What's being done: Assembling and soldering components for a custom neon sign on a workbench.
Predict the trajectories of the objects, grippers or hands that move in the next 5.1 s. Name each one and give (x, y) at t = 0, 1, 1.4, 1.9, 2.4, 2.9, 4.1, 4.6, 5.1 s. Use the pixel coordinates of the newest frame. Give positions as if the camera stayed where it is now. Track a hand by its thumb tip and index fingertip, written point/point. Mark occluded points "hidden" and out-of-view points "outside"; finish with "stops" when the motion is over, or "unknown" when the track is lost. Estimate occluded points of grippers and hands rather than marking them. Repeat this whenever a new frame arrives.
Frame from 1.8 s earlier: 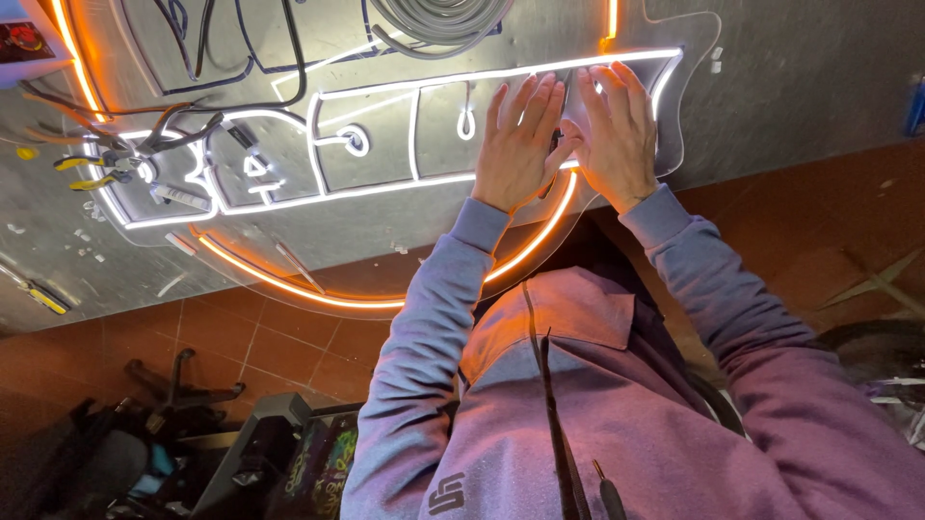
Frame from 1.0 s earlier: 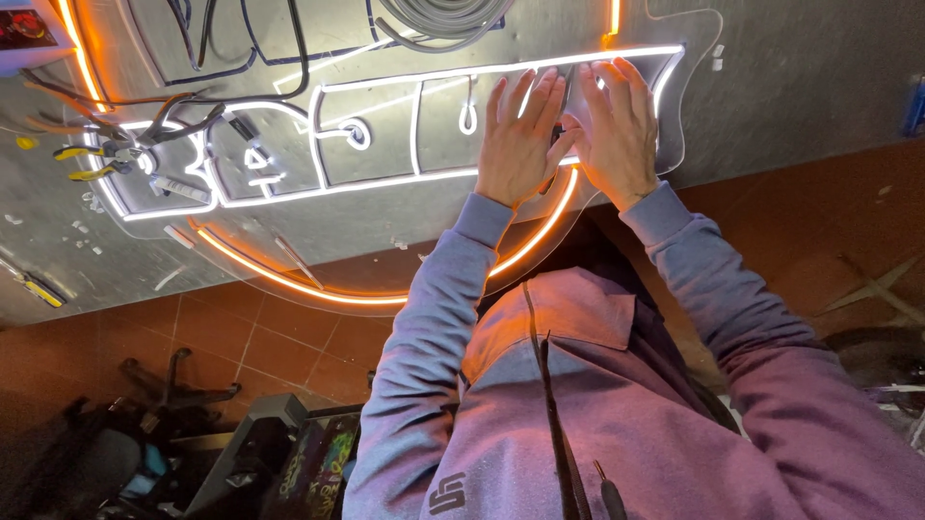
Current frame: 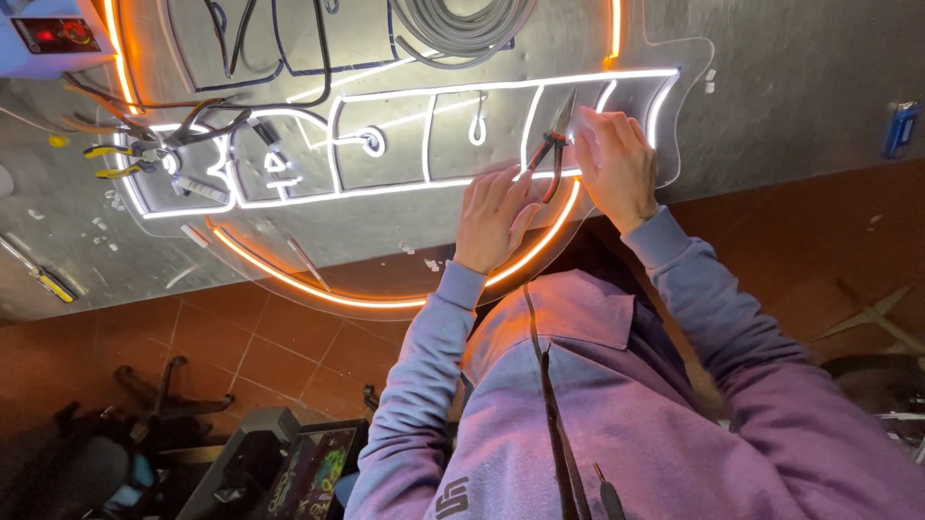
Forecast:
left hand: (537, 203)/(531, 169) (475, 270)/(476, 252) (396, 319)/(397, 319) (319, 334)/(313, 352) (317, 329)/(309, 347) (342, 336)/(329, 353) (361, 351)/(362, 355) (183, 310)/(190, 326) (121, 227)/(120, 217)
right hand: (576, 135)/(581, 115) (517, 234)/(536, 245) (422, 320)/(450, 332) (362, 339)/(388, 346) (367, 338)/(390, 339) (418, 335)/(435, 339) unknown

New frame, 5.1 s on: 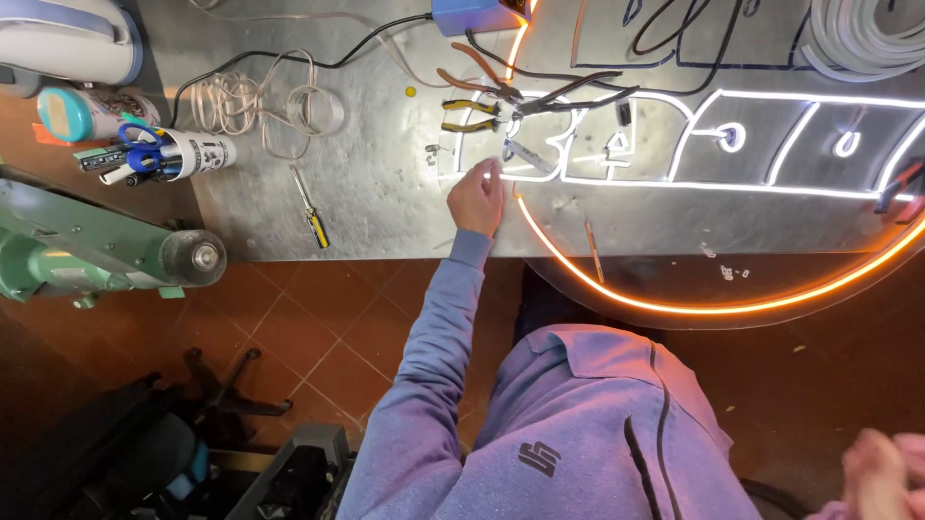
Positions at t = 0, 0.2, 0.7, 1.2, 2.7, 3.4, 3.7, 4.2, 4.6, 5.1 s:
left hand: (497, 171)/(493, 163) (501, 158)/(495, 139) (508, 151)/(501, 124) (510, 150)/(501, 125) (475, 139)/(476, 119) (576, 217)/(585, 206) (606, 254)/(619, 248) (602, 251)/(615, 245) (602, 250)/(616, 245) (605, 257)/(618, 252)
right hand: (853, 411)/(833, 445) (715, 340)/(738, 317) (673, 335)/(694, 291) (672, 334)/(694, 291) (657, 332)/(670, 304) (703, 300)/(729, 285) (700, 277)/(746, 265) (688, 252)/(719, 229) (702, 277)/(722, 264) (674, 269)/(702, 253)

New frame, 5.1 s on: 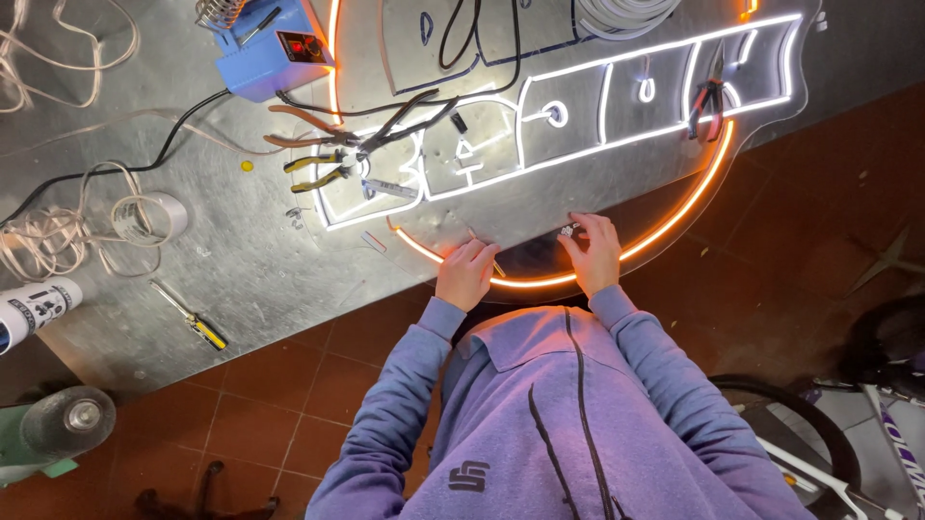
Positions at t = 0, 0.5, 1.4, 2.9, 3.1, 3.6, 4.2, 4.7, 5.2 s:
clear Zurich solder tube: (390, 189) (390, 189) (390, 189) (390, 189) (390, 189) (390, 189) (386, 178) (312, 264) (305, 267)
left hand: (492, 255)/(501, 246) (490, 256)/(500, 248) (492, 256)/(501, 249) (465, 260)/(471, 253) (438, 251)/(441, 242) (362, 215)/(365, 197) (366, 194)/(363, 182) (297, 280)/(290, 275) (337, 252)/(343, 241)
right hand: (557, 237)/(573, 213) (562, 244)/(567, 227) (564, 247)/(573, 224) (550, 248)/(542, 237) (552, 245)/(545, 236) (535, 246)/(535, 240) (533, 247)/(531, 241) (502, 244)/(500, 240) (387, 262)/(385, 258)

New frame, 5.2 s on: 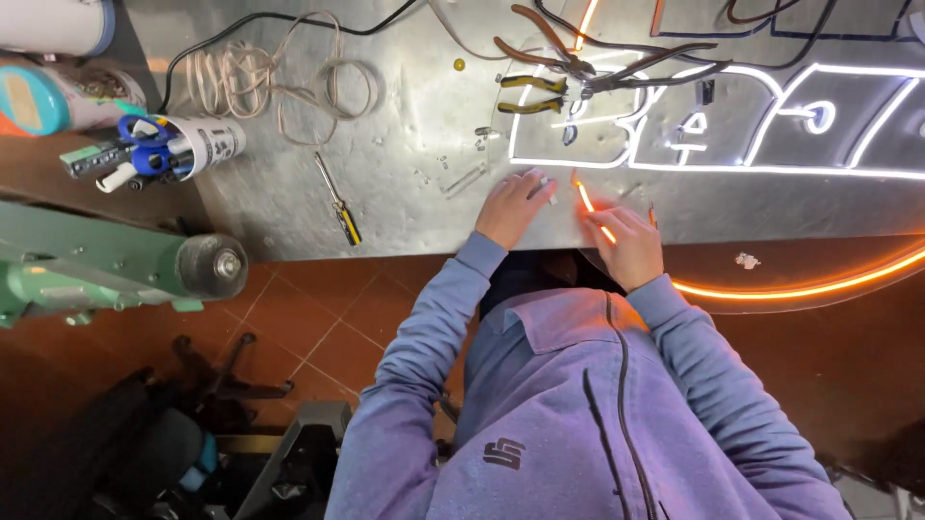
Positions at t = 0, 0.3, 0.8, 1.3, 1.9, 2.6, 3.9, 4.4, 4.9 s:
short white LED strip piece: (546, 188) (554, 195) (564, 186) (567, 175) hidden hidden hidden (572, 182) (572, 182)
tiny white LED strip piece: hidden hidden hidden hidden (519, 157) hidden (447, 121) (459, 114) (476, 114)
left hand: (538, 186)/(555, 178) (530, 179)/(536, 183) (541, 178)/(539, 168) (549, 168)/(542, 158) (523, 161)/(523, 153) (452, 107)/(453, 108) (448, 117)/(449, 121) (460, 122)/(454, 113) (475, 119)/(470, 111)
right hand: (590, 220)/(590, 216) (545, 199)/(547, 183) (551, 177)/(563, 155) (548, 164)/(559, 146) (560, 154)/(565, 144) (524, 144)/(523, 140) (510, 102)/(510, 114) unknown

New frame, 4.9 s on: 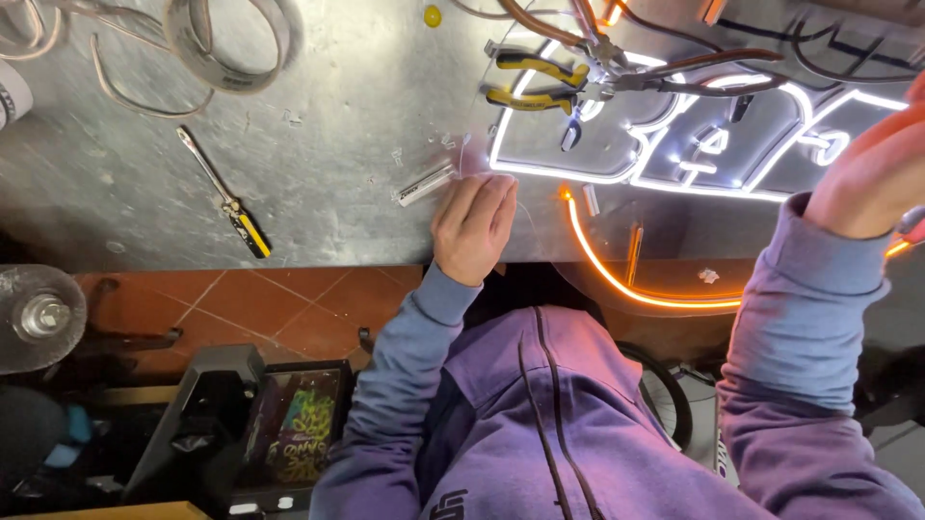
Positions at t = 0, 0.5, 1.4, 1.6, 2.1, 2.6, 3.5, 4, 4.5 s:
soldering iron with blue and black handle: hidden (681, 160) (641, 143) (642, 142) (632, 134) (627, 131) stops
left hand: (509, 181)/(509, 176) (515, 168)/(517, 157) (509, 165)/(506, 157) stops
right hand: outside/(902, 130) (734, 158)/(707, 144) (682, 130)/(677, 126) (682, 128)/(679, 122) (668, 114)/(663, 115) (660, 107)/(658, 111) (656, 98)/(655, 110) stops

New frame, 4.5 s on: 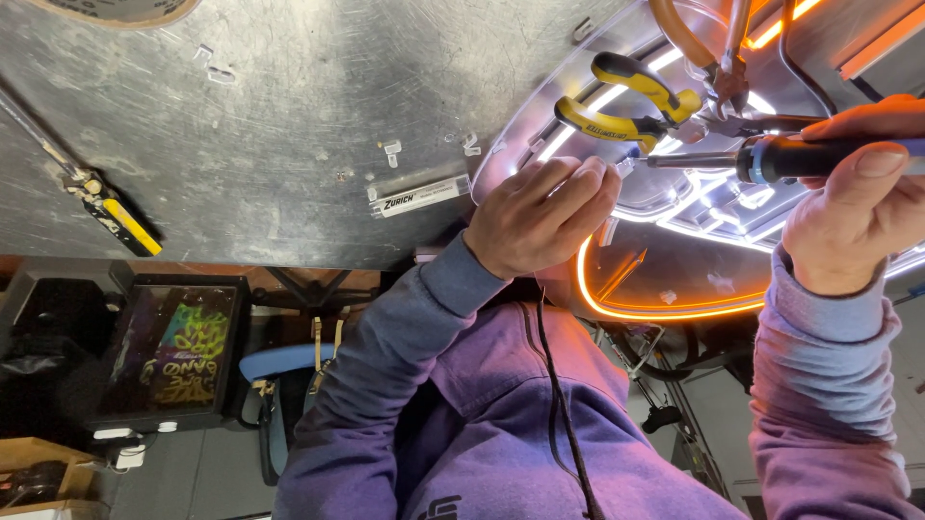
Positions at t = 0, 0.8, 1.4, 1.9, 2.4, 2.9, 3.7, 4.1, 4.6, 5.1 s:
soldering iron with blue and black handle: (786, 157) (793, 155) (786, 158) (799, 161) (878, 189) (889, 188) (875, 187) (832, 175) (800, 170) (785, 160)
short white LED strip piece: (608, 231) (608, 231) (608, 231) (608, 231) (608, 231) (619, 221) (658, 158) (659, 150) stops
left hand: (599, 175)/(614, 166) (597, 172)/(612, 168) (596, 174)/(610, 167) (601, 172)/(615, 166) (610, 231)/(630, 219) (628, 237)/(633, 222) (666, 196)/(674, 169) (659, 174)/(677, 151) (659, 168)/(675, 152) (659, 165)/(677, 147)
right hand: (890, 145)/(822, 138) (919, 150)/(835, 134) (901, 150)/(821, 140) outside/(842, 142) outside outside outside outside/(884, 166) (900, 191)/(842, 157) (831, 159)/(815, 141)

